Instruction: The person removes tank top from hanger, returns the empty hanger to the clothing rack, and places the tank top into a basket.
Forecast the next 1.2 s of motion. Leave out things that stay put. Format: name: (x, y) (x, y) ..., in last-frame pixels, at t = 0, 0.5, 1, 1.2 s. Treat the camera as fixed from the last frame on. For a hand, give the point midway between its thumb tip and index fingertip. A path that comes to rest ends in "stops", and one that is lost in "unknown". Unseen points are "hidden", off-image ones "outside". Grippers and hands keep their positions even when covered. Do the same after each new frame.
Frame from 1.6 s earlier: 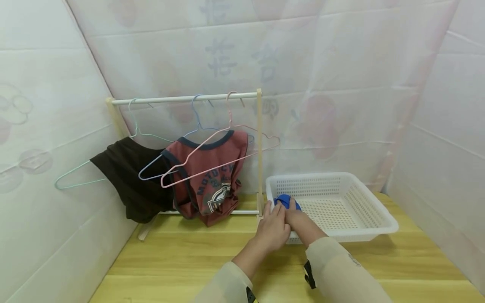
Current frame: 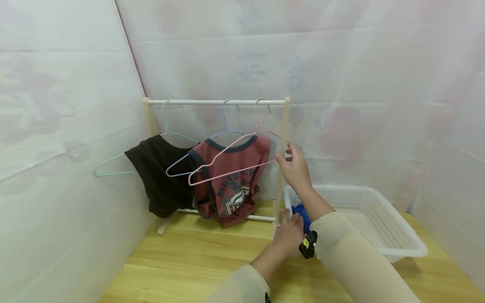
left hand: (310, 229) (311, 231) (300, 213) (274, 203)

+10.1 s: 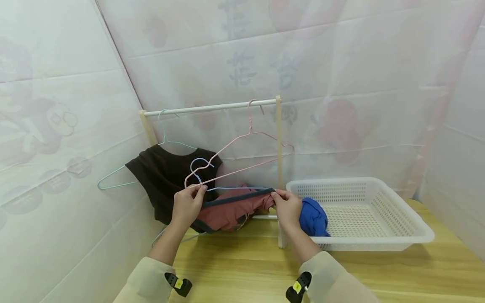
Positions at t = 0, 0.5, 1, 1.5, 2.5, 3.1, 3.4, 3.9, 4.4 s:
red tank top with navy trim: (231, 210) (232, 211) (233, 211) (235, 209) (240, 207) (240, 210) (237, 217) (237, 226) (238, 228)
blue wire hanger: (211, 193) (212, 192) (220, 190) (223, 188) (230, 189) (234, 187) (234, 187) (230, 187) (221, 180)
left hand: (207, 189) (208, 194) (216, 191) (219, 189) (229, 190) (233, 188) (233, 186) (229, 182) (215, 176)
right hand: (276, 192) (276, 196) (262, 204) (251, 216) (220, 220) (215, 229) (210, 249) (221, 270) (245, 263)

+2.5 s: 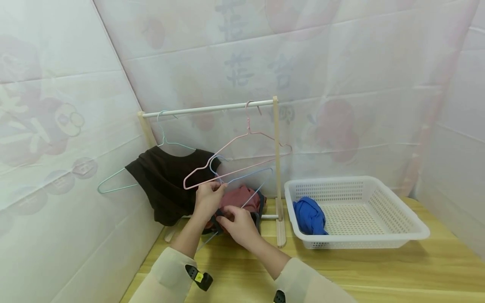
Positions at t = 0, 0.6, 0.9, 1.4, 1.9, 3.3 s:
red tank top with navy trim: (239, 206) (238, 209) (236, 216) (236, 225) stops
blue wire hanger: (229, 189) (232, 187) (233, 187) (229, 186) (219, 180) (201, 141)
left hand: (228, 190) (232, 188) (232, 186) (228, 181) (213, 176) (199, 129)
right hand: (219, 219) (214, 229) (210, 248) (221, 269) (244, 262) (249, 262)

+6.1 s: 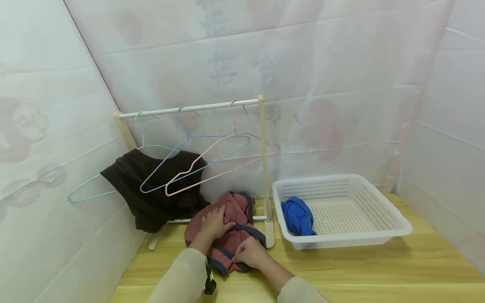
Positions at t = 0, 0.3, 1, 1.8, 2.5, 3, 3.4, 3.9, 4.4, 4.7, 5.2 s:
red tank top with navy trim: (227, 231) (227, 232) (233, 219) (232, 221) (225, 232) (228, 231) (242, 229) (261, 220) (262, 222) (254, 222) (255, 219)
left hand: (232, 216) (231, 215) (223, 198) (228, 208) (232, 219) (235, 210) (241, 208) (251, 208) (257, 211) (250, 211) (248, 210)
right hand: (236, 265) (237, 265) (228, 250) (226, 232) (232, 220) (235, 218) (251, 213) (271, 206) (271, 208) (265, 211) (258, 217)

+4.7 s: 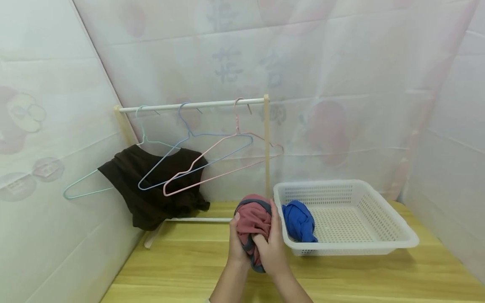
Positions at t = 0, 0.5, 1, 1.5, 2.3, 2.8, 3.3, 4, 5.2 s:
red tank top with navy trim: (254, 226) (255, 223) (263, 223) (294, 216) (329, 203) (323, 220) (321, 221) (324, 217) (332, 220)
left hand: (250, 215) (248, 213) (256, 216) (280, 216) (310, 250) (311, 252) (312, 252) (312, 253) (308, 249)
right hand: (265, 215) (258, 222) (260, 225) (295, 217) (329, 199) (317, 208) (318, 217) (319, 215) (316, 205)

